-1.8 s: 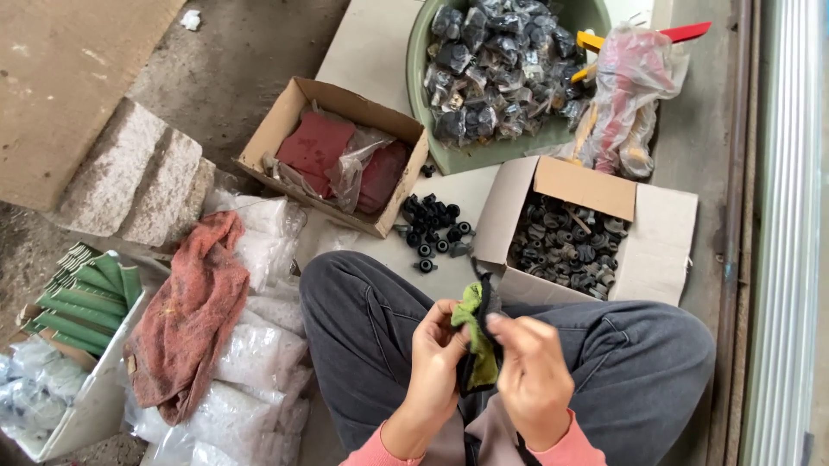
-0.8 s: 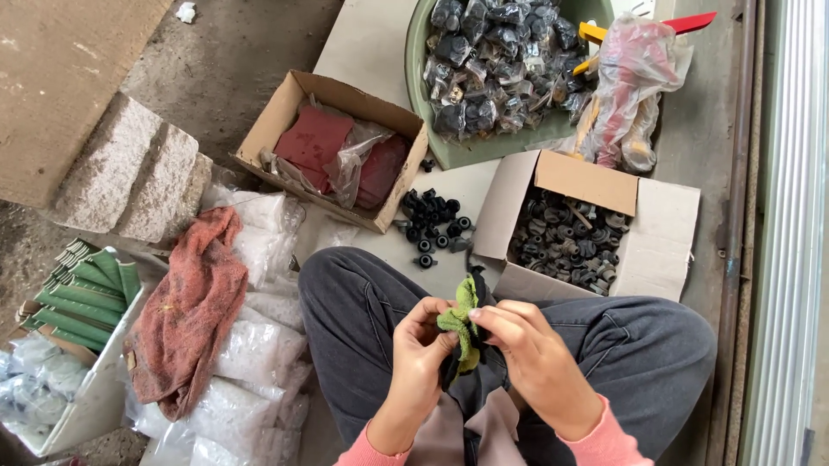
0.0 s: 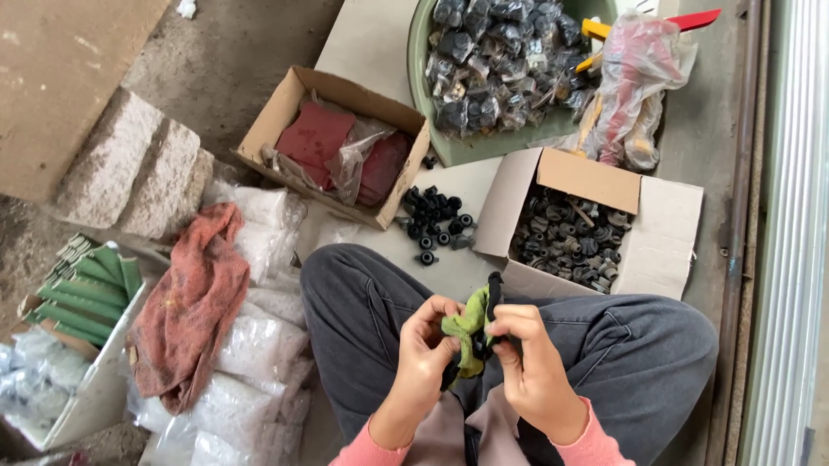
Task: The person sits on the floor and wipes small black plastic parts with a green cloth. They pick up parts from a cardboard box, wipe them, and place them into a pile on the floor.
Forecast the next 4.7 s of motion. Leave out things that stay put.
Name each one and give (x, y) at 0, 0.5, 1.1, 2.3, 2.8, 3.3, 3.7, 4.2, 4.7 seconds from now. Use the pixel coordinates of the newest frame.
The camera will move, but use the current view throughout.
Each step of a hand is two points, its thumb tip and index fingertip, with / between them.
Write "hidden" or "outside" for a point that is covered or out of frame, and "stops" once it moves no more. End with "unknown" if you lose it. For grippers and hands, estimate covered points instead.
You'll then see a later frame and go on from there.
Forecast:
green and black cloth: (471, 331) (483, 326) (466, 300) (463, 248) (463, 248) (463, 248) (484, 269) (470, 266) (509, 274)
small black plastic part: (483, 343) (484, 341) (478, 258) hidden hidden hidden hidden hidden hidden
small black plastic part: hidden hidden hidden hidden hidden hidden (464, 222) (459, 256) (477, 302)
left hand: (468, 332)/(457, 319) (467, 335)/(457, 318) (446, 276)/(453, 268) (499, 267)/(466, 246) (544, 222)/(541, 200) (541, 205)/(539, 193) (472, 223)/(461, 218) (465, 266)/(453, 249) (497, 299)/(491, 277)
right hand: (504, 339)/(495, 329) (526, 324)/(529, 314) (476, 261)/(480, 257) unknown

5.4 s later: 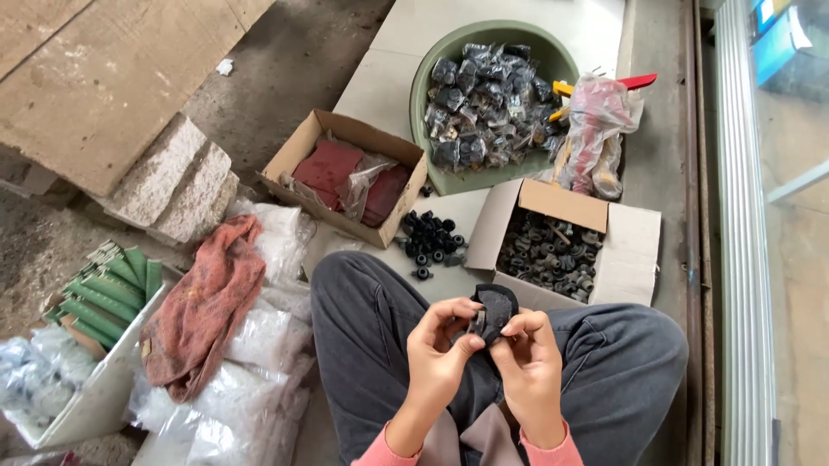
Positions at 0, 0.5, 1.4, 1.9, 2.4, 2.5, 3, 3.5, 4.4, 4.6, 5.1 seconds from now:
green and black cloth: (494, 315) (499, 340) (509, 290) (495, 267) (508, 245) (507, 244) (513, 252) (511, 271) (543, 250) (538, 239) (533, 228)
small black plastic part: (474, 325) (497, 352) (495, 275) (492, 237) (493, 236) (493, 234) (491, 223) (507, 214) (524, 216) (521, 207) (514, 196)
left hand: (481, 330)/(474, 315) (501, 354)/(497, 357) (499, 271)/(495, 269) (494, 242)/(493, 244) (494, 241)/(493, 226) (497, 236)/(492, 221) (497, 228)/(490, 192) (517, 214)/(509, 192) (526, 216)/(512, 210) (526, 211)/(512, 205) (520, 199)/(506, 193)
right hand: (495, 337)/(508, 336) (516, 354)/(528, 347) (516, 287)/(512, 290) (511, 258)/(511, 246) (512, 253)/(514, 247) (513, 248)/(512, 252) (520, 250)/(515, 249) (506, 265)/(522, 262) (554, 234)/(566, 230) (555, 224)/(556, 218) (536, 216)/(542, 206)

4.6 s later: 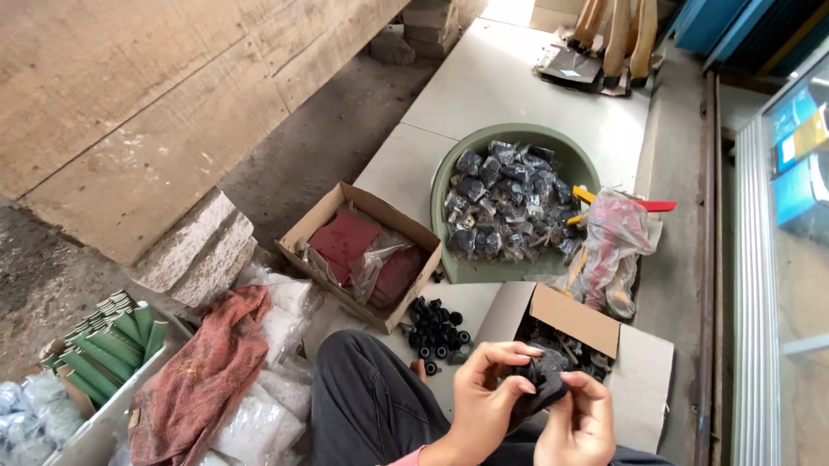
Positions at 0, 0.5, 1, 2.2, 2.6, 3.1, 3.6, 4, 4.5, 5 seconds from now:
green and black cloth: (544, 381) (540, 371) (546, 360) (521, 375) (536, 378) (523, 351) (506, 364) (508, 369) (504, 376) (523, 373)
small black plastic part: (531, 370) (526, 364) (524, 362) (509, 359) (497, 348) (508, 363) (497, 361) (501, 372) stops
left hand: (536, 376)/(522, 366) (531, 369)/(518, 360) (526, 370)/(508, 362) (502, 362)/(498, 351) (476, 341)/(492, 336) (510, 356)/(509, 353) (486, 351)/(496, 351) (501, 369)/(501, 374) (503, 364)/(499, 366) (502, 365)/(495, 369)
right hand: (564, 384)/(565, 378) (545, 376)/(552, 365) (539, 380)/(543, 374) (536, 374)/(536, 370) (550, 371)/(565, 359) (532, 376)/(539, 352) (520, 379)/(521, 357) (524, 375)/(526, 365) (517, 370)/(523, 363) (546, 362)/(538, 346)

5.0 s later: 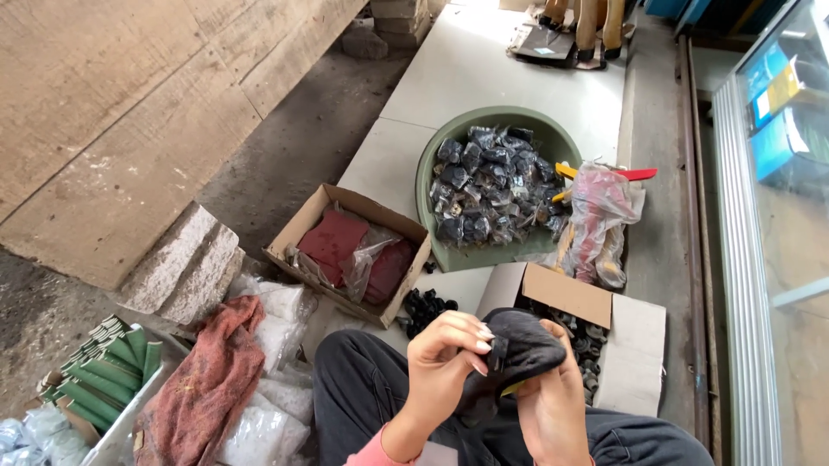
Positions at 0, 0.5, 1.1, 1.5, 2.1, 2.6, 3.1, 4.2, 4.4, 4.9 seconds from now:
green and black cloth: (517, 355) (502, 372) (502, 380) (520, 367) (507, 375) (524, 344) (502, 375) (506, 369) (505, 372) (511, 344)
small black plastic part: (494, 352) (494, 353) (494, 354) (494, 355) (489, 355) (488, 352) (484, 357) (481, 334) (483, 339) (484, 345)
left hand: (492, 349)/(484, 354) (490, 349)/(494, 366) (501, 354)/(502, 368) (489, 346)/(486, 360) (484, 338)/(489, 354) (483, 341)/(481, 357) (484, 347)/(479, 359) (470, 335)/(474, 328) (482, 350)/(477, 327) (491, 357)/(484, 335)
right hand: (538, 341)/(530, 326) (510, 364)/(508, 353) (514, 366)/(520, 358) (559, 335)/(550, 340) (538, 355)/(520, 343) (567, 343)/(552, 328) (529, 370)/(518, 368) (523, 351)/(517, 334) (525, 347)/(516, 345) (506, 358)/(507, 340)

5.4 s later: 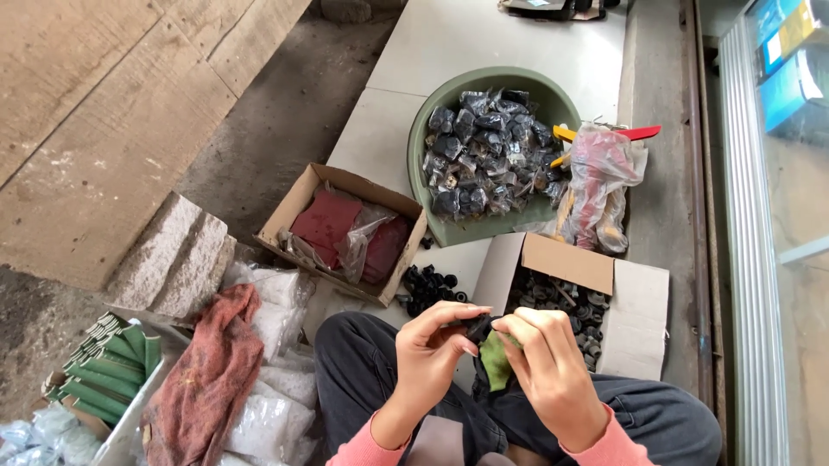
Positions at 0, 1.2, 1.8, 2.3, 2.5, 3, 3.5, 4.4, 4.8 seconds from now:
green and black cloth: (494, 355) (513, 341) (500, 345) (482, 353) (485, 345) (489, 344) (490, 349) (505, 346) (499, 361)
left hand: (477, 326)/(480, 310) (462, 340)/(477, 312) (456, 340)/(452, 318) (471, 338)/(457, 328) (472, 340)/(455, 331) (478, 340)/(465, 330) (464, 326)/(452, 318) (483, 340)/(472, 319) (486, 352)/(478, 332)
right hand: (497, 341)/(497, 322) (525, 327)/(517, 331) (513, 336)/(501, 334) (493, 353)/(481, 345) (498, 345)/(482, 339) (495, 358)/(479, 355) (507, 326)/(507, 310) (500, 324)/(500, 326) (504, 324)/(503, 320)

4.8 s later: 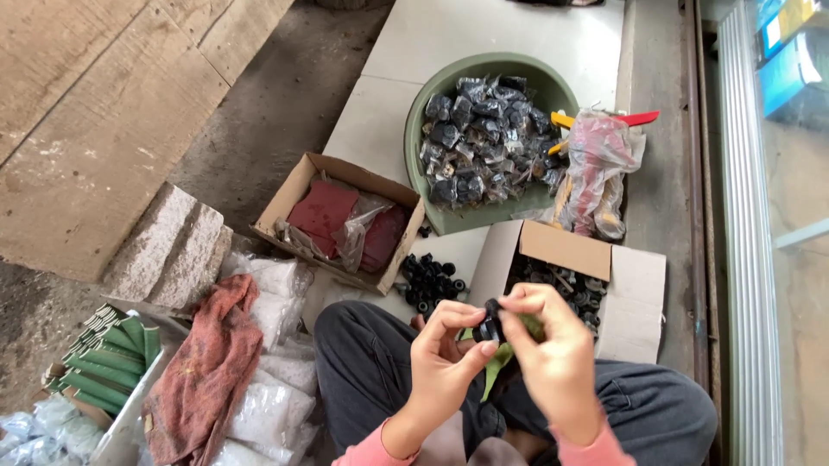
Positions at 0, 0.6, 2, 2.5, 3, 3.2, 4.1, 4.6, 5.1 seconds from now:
green and black cloth: (503, 349) (520, 327) (513, 310) (486, 317) (491, 322) (495, 324) (496, 347) (500, 335) (488, 363)
small black plastic part: (486, 329) (480, 322) (484, 305) (477, 309) (475, 316) (472, 329) (471, 332) (471, 335) hidden
left hand: (490, 340)/(481, 320) (475, 333)/(474, 315) (479, 316)/(477, 276) (476, 310)/(477, 291) (475, 319)/(472, 302) (483, 328)/(478, 311) (480, 347)/(491, 345) (472, 344)/(476, 323) (484, 321)/(492, 322)
right hand: (507, 313)/(506, 309) (537, 312)/(552, 304) (520, 319)/(542, 281) (492, 320)/(496, 319) (487, 330)/(498, 323) (497, 319)/(503, 325) (501, 332)/(503, 330) (513, 348)/(517, 336) (504, 317)/(489, 314)

